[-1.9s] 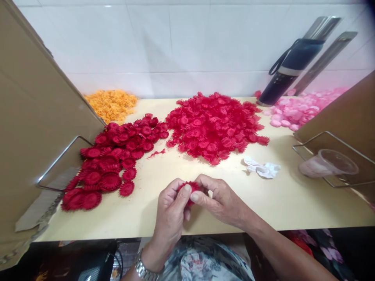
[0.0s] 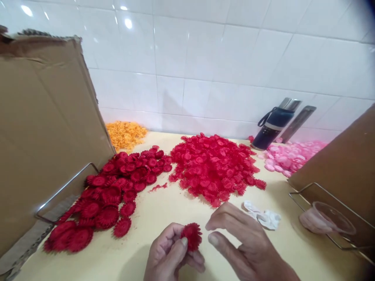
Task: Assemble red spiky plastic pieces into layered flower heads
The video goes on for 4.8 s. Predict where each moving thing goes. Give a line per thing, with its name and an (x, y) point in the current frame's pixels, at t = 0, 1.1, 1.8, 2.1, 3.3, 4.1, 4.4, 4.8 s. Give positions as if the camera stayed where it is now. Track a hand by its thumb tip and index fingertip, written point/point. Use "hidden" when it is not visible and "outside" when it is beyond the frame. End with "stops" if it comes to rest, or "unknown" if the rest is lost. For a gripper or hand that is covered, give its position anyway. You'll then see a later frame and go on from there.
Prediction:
stack of red spiky flower pieces: (192, 237) (198, 229) (199, 245) (197, 241) (191, 239) (192, 234) (188, 246) (184, 245)
left hand: (192, 233)/(195, 239) (203, 231)/(203, 213) (198, 241)/(208, 230) (197, 239)/(204, 229) (188, 233)/(193, 230) (197, 236)/(197, 237) (195, 240)/(195, 247) (192, 240)/(193, 249)
right hand: (214, 233)/(208, 238) (205, 226)/(203, 236) (203, 235)/(207, 245) (195, 250)/(201, 245) (204, 221)/(205, 231) (198, 235)/(199, 246) (198, 243)/(203, 255) (201, 244)/(204, 257)

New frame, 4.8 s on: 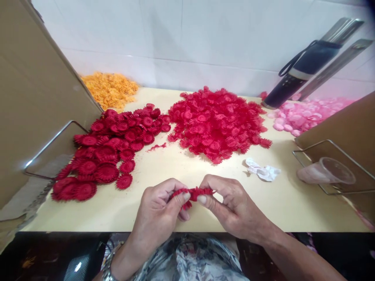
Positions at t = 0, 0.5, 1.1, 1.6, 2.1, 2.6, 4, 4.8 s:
stack of red spiky flower pieces: (183, 197) (176, 180) (186, 182) (192, 186) (184, 186) (187, 188) (171, 186) (152, 179)
red spiky flower piece: (203, 193) (222, 165) (213, 175) (210, 185) (205, 182) (206, 182) (190, 183) (212, 177)
left hand: (191, 192)/(192, 200) (159, 170)/(159, 172) (196, 183)/(197, 183) (206, 188)/(208, 191) (197, 183)/(197, 190) (199, 187)/(202, 187) (185, 180)/(186, 184) (168, 174)/(169, 178)
right hand: (200, 195)/(203, 206) (230, 171)/(229, 178) (208, 177)/(215, 187) (208, 179)/(213, 195) (204, 188)/(208, 196) (201, 185)/(214, 195) (197, 186)/(201, 191) (216, 174)/(216, 182)

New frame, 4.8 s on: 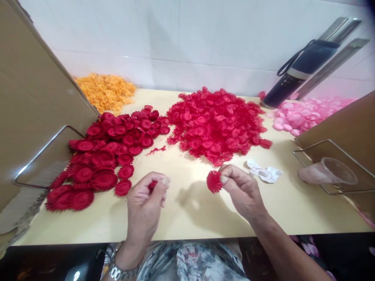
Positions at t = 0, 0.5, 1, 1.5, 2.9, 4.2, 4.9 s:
stack of red spiky flower pieces: (152, 186) (178, 191) (181, 196) (174, 185) (158, 189) (173, 188) (170, 190)
red spiky flower piece: (214, 182) (197, 189) (200, 188) (210, 183) (204, 186) (188, 182) (196, 187)
left hand: (168, 180)/(169, 184) (195, 185)/(194, 193) (195, 192)/(198, 199) (175, 179)/(174, 183) (167, 186)/(161, 184) (186, 184)/(184, 190) (177, 187)/(181, 187)
right hand: (218, 179)/(219, 188) (205, 191)/(201, 196) (193, 196)/(198, 196) (208, 181)/(208, 187) (211, 182)/(211, 191) (183, 189)/(185, 189) (197, 179)/(202, 192)

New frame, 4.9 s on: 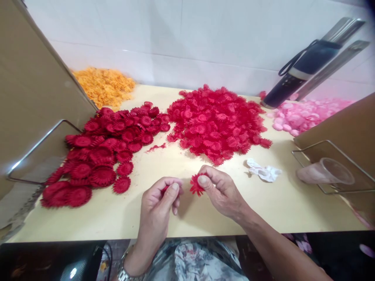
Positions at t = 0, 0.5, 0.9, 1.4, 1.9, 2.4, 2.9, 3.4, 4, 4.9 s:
stack of red spiky flower pieces: (171, 187) (170, 188) (175, 181) (182, 172) (191, 186) (199, 192) (197, 193) (192, 192) (194, 196) (191, 188)
red spiky flower piece: (197, 185) (207, 199) hidden hidden hidden hidden hidden hidden hidden hidden
right hand: (199, 177)/(203, 190) (200, 184)/(210, 196) (223, 112)/(222, 111) (195, 167)/(197, 158) (202, 182)/(200, 184) (205, 185)/(206, 191) (203, 187)/(201, 192) (199, 187)/(198, 193) (198, 191)/(198, 196) (184, 193)/(189, 193)

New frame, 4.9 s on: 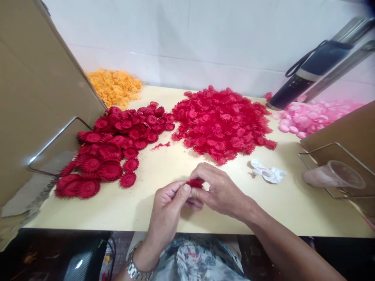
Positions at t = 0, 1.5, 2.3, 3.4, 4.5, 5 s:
stack of red spiky flower pieces: (195, 184) (186, 175) (191, 186) (188, 187) (186, 192) (180, 178)
left hand: (191, 184)/(198, 191) (187, 175)/(191, 177) (194, 185)/(194, 191) (182, 185)/(191, 201) (183, 181)/(189, 196) (176, 172)/(181, 184)
right hand: (187, 188)/(192, 188) (195, 166)/(196, 165) (194, 185)/(186, 184) (195, 186)/(189, 185) (197, 187)/(197, 193) (231, 128)/(228, 124)

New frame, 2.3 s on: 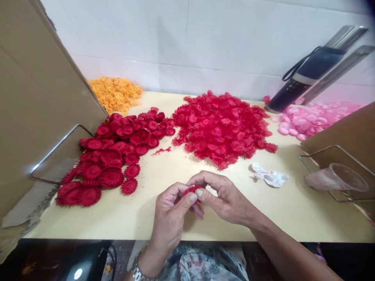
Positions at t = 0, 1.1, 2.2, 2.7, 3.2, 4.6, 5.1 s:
stack of red spiky flower pieces: (193, 193) (190, 193) (188, 199) (182, 184) (185, 188) (177, 188) (187, 188)
left hand: (195, 191)/(196, 197) (183, 192)/(194, 208) (184, 187)/(191, 203) (177, 178)/(182, 190) (184, 188)/(191, 195) (171, 181)/(176, 194) (180, 184)/(189, 191)
right hand: (196, 191)/(188, 190) (197, 192)/(190, 191) (199, 193)/(199, 199) (231, 133)/(228, 129) (190, 185)/(187, 189) (213, 148)/(213, 152) (191, 181)/(195, 179)

